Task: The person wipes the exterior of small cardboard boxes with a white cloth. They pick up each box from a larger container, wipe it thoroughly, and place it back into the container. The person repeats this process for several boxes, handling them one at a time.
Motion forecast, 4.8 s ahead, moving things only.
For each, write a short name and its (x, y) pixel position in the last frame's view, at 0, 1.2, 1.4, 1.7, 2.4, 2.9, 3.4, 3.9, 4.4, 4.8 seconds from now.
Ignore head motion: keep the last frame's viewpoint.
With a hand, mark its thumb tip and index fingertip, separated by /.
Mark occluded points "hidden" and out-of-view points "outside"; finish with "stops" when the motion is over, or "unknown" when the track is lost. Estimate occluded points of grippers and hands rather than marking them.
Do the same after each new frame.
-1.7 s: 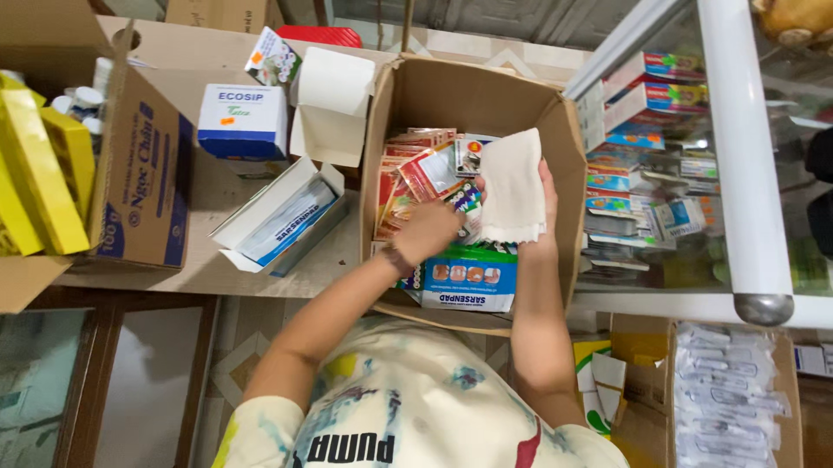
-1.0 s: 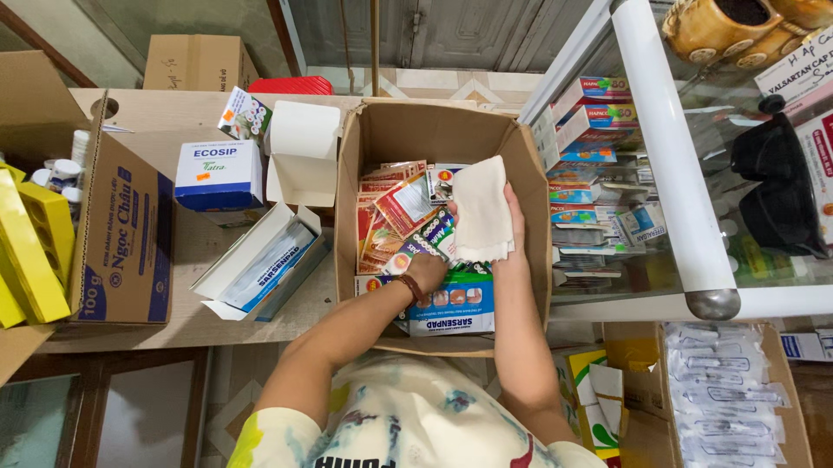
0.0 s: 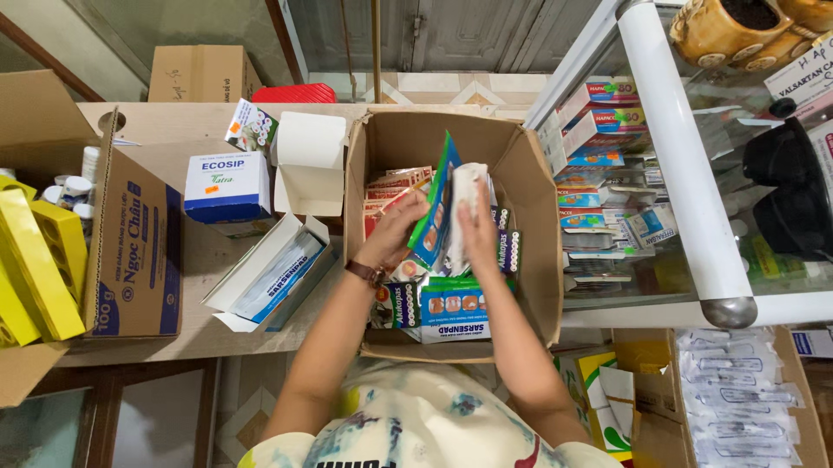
white cloth: (466, 202) (462, 179) (410, 197) (384, 234) (489, 212) (455, 202) (378, 242) (472, 187) (409, 206) (384, 235)
blue and white Sarsenpad pouch: (435, 204) (436, 238) (436, 206) (391, 180) (431, 207) (438, 225) (406, 192) (440, 251) (453, 199) (409, 183)
left hand: (426, 205)/(427, 212) (426, 207)/(460, 207) (413, 198)/(436, 194) (348, 177)/(395, 160) (395, 188)/(417, 178) (434, 205)/(448, 197) (374, 182)/(412, 175) (436, 215)/(465, 221) (404, 212)/(439, 199) (363, 178)/(419, 170)
right hand: (464, 205)/(481, 180) (448, 193)/(467, 165) (399, 229)/(411, 189) (384, 268)/(379, 232) (500, 196)/(475, 183) (452, 214)/(464, 186) (378, 270)/(373, 233) (462, 195)/(476, 171) (399, 243)/(404, 200) (383, 266)/(381, 229)

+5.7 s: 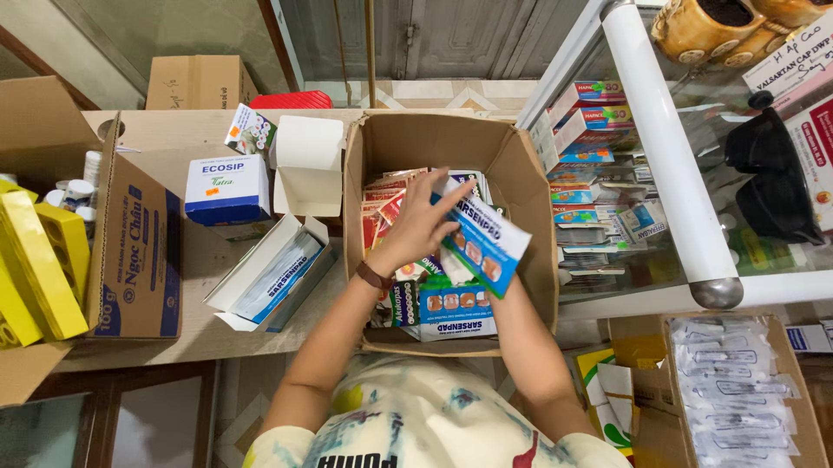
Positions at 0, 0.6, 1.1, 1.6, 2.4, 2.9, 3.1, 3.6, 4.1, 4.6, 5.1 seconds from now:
white cloth: (456, 266) (469, 256) (458, 234) (455, 234) (484, 209) (503, 211) (500, 210) (506, 209) (473, 200) (400, 225) (448, 187)
blue and white Sarsenpad pouch: (482, 238) (459, 219) (278, 223) (299, 257) hidden hidden hidden hidden hidden hidden hidden
blue and white Sarsenpad pouch: (457, 311) (457, 311) (457, 311) (457, 311) (457, 311) (457, 311) (464, 309) (463, 297) (431, 197) (394, 172) (425, 236)
left hand: (455, 228)/(471, 185) (426, 203)/(424, 188) (253, 234)/(243, 230) (280, 264)/(278, 259) (370, 229)/(369, 225) (468, 283)/(464, 280) (462, 293)/(458, 282) (454, 278)/(455, 277) (423, 208)/(425, 211) (365, 177)/(402, 164) (422, 210)/(443, 205)
right hand: (471, 195)/(443, 193) (465, 198)/(434, 202) (462, 199)/(434, 198) (457, 201)/(432, 201) (513, 181)/(469, 177) (533, 190)/(491, 178) (529, 190)/(490, 178) (534, 190)/(501, 175) (468, 208)/(491, 178) (384, 259)/(404, 211) (432, 206)/(453, 171)

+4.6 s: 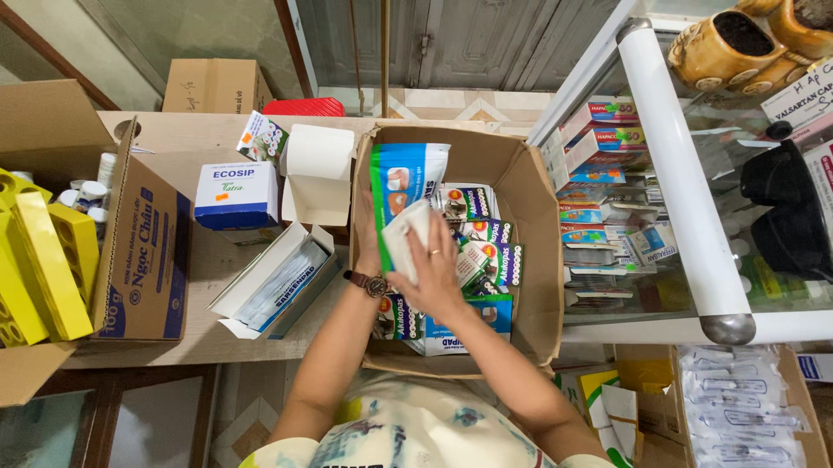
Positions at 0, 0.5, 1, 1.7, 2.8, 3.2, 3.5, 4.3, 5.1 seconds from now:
white cloth: (407, 237) (457, 200) (436, 210) (472, 202) (500, 231) (456, 218) (407, 241) (492, 197) (420, 222)
blue and white Sarsenpad pouch: (406, 189) (433, 252) (432, 239) (436, 240) (456, 227) (447, 209) (413, 190) (471, 248) (418, 199)
left hand: (375, 187)/(411, 175) (429, 221)/(451, 216) (424, 217)/(453, 216) (416, 214)/(458, 213) (444, 221)/(431, 186) (430, 212)/(460, 214) (375, 191)/(425, 189) (469, 250)/(478, 217) (387, 196)/(431, 195)
right hand: (390, 270)/(412, 222) (440, 219)/(463, 184) (422, 238)/(439, 197) (455, 222)/(475, 191) (513, 212)/(485, 195) (451, 230)/(467, 203) (397, 270)/(409, 227) (496, 217)/(490, 199) (411, 252)/(423, 213)

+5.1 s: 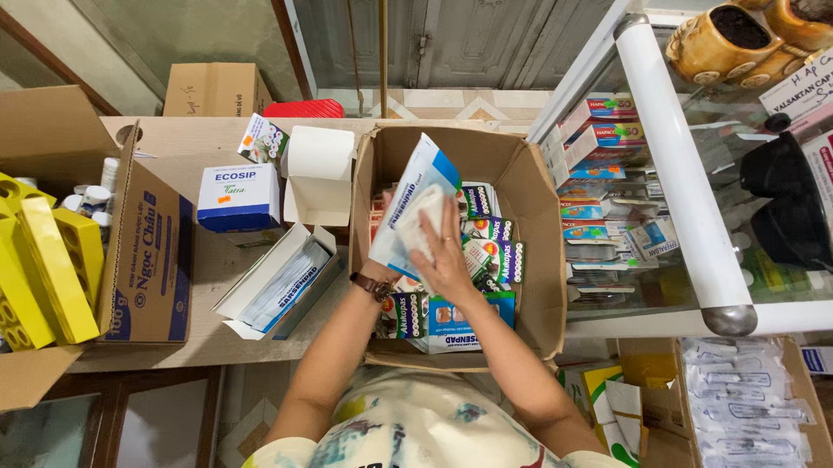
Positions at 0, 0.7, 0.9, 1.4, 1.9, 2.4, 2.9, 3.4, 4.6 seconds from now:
white cloth: (419, 221) (456, 287) (457, 293) (463, 254) (467, 241) (469, 245) (476, 240) (514, 225) (520, 216)
blue and white Sarsenpad pouch: (416, 198) (480, 255) (465, 257) (388, 202) (292, 242) (304, 270) (312, 268) hidden hidden
left hand: (387, 196)/(430, 194) (460, 237)/(471, 208) (455, 228)/(448, 214) (366, 187)/(361, 181) (268, 239)/(261, 239) (288, 267)/(285, 269) (305, 275)/(303, 272) (383, 226)/(402, 207) (406, 205)/(417, 191)
right hand: (412, 251)/(422, 211) (466, 219)/(437, 215) (460, 218)/(428, 217) (468, 207)/(427, 211) (480, 204)/(440, 206) (484, 210)/(444, 210) (495, 205)/(454, 206) (542, 203)/(494, 184) (548, 194)/(507, 177)

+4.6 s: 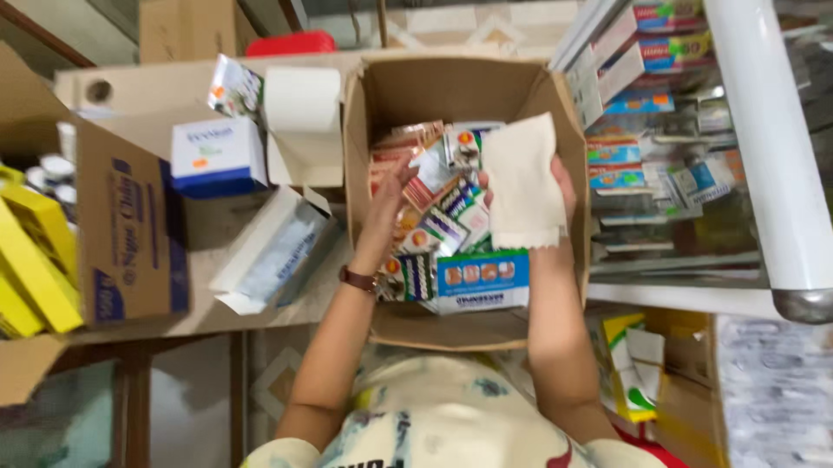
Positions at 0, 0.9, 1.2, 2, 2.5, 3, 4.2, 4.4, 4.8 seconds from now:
white cloth: (523, 183) (545, 175) (542, 178) (465, 187) (379, 224) (430, 168) (427, 183) (468, 178) (476, 199)
blue and white Sarsenpad pouch: (483, 281) (486, 283) (479, 287) (425, 202) (377, 170) (415, 226) (394, 207) (411, 216) (421, 202)
left hand: (391, 181)/(405, 160) (470, 264)/(468, 254) (465, 279)/(464, 268) (418, 201)/(435, 179) (341, 176)/(385, 151) (411, 192)/(434, 180) (358, 184)/(417, 165) (391, 192)/(431, 175) (392, 183)/(407, 168)
right hand: (555, 157)/(507, 138) (584, 152)/(537, 134) (580, 155)/(535, 137) (458, 196)/(485, 154) (376, 262)/(380, 215) (417, 200)/(437, 156) (418, 214)/(428, 176) (465, 182)/(470, 155) (486, 175)/(456, 165)

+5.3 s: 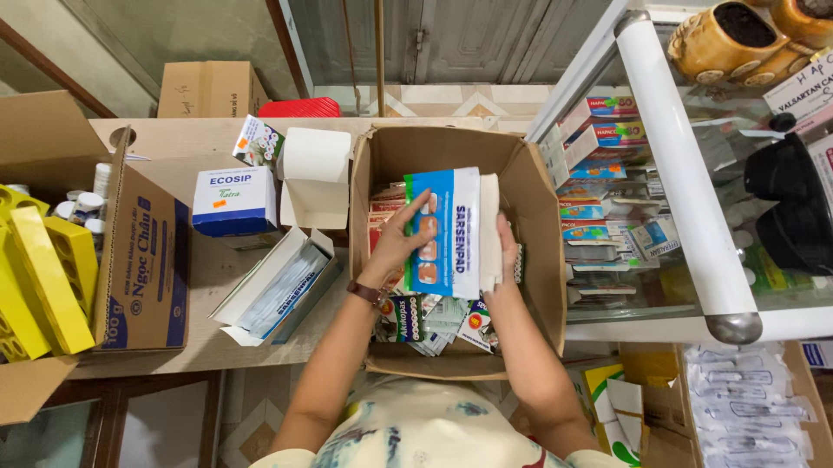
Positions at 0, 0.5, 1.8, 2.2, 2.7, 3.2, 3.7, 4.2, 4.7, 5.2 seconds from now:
white cloth: (489, 231) (408, 238) (381, 265) (439, 213) (449, 256) (457, 294) (451, 252) (458, 246) (456, 245) (465, 243)
blue and white Sarsenpad pouch: (442, 231) (419, 201) (402, 204) (416, 233) (474, 251) (477, 270) (319, 222) (274, 258) (307, 268) (315, 272)
left hand: (436, 229)/(427, 191) (390, 206)/(427, 200) (371, 197)/(411, 183) (400, 209)/(434, 204) (455, 249)/(439, 200) (459, 249)/(454, 230) (286, 224)/(278, 225) (253, 265)/(249, 268) (293, 273)/(288, 274) (305, 282)/(306, 283)
right hand: (502, 214)/(471, 200) (398, 269)/(414, 222) (377, 296)/(370, 259) (429, 238)/(443, 201) (477, 218)/(450, 207) (464, 223)/(443, 214) (455, 215)/(425, 219) (466, 211)/(431, 213) (466, 211)/(431, 215) (477, 208)/(440, 211)

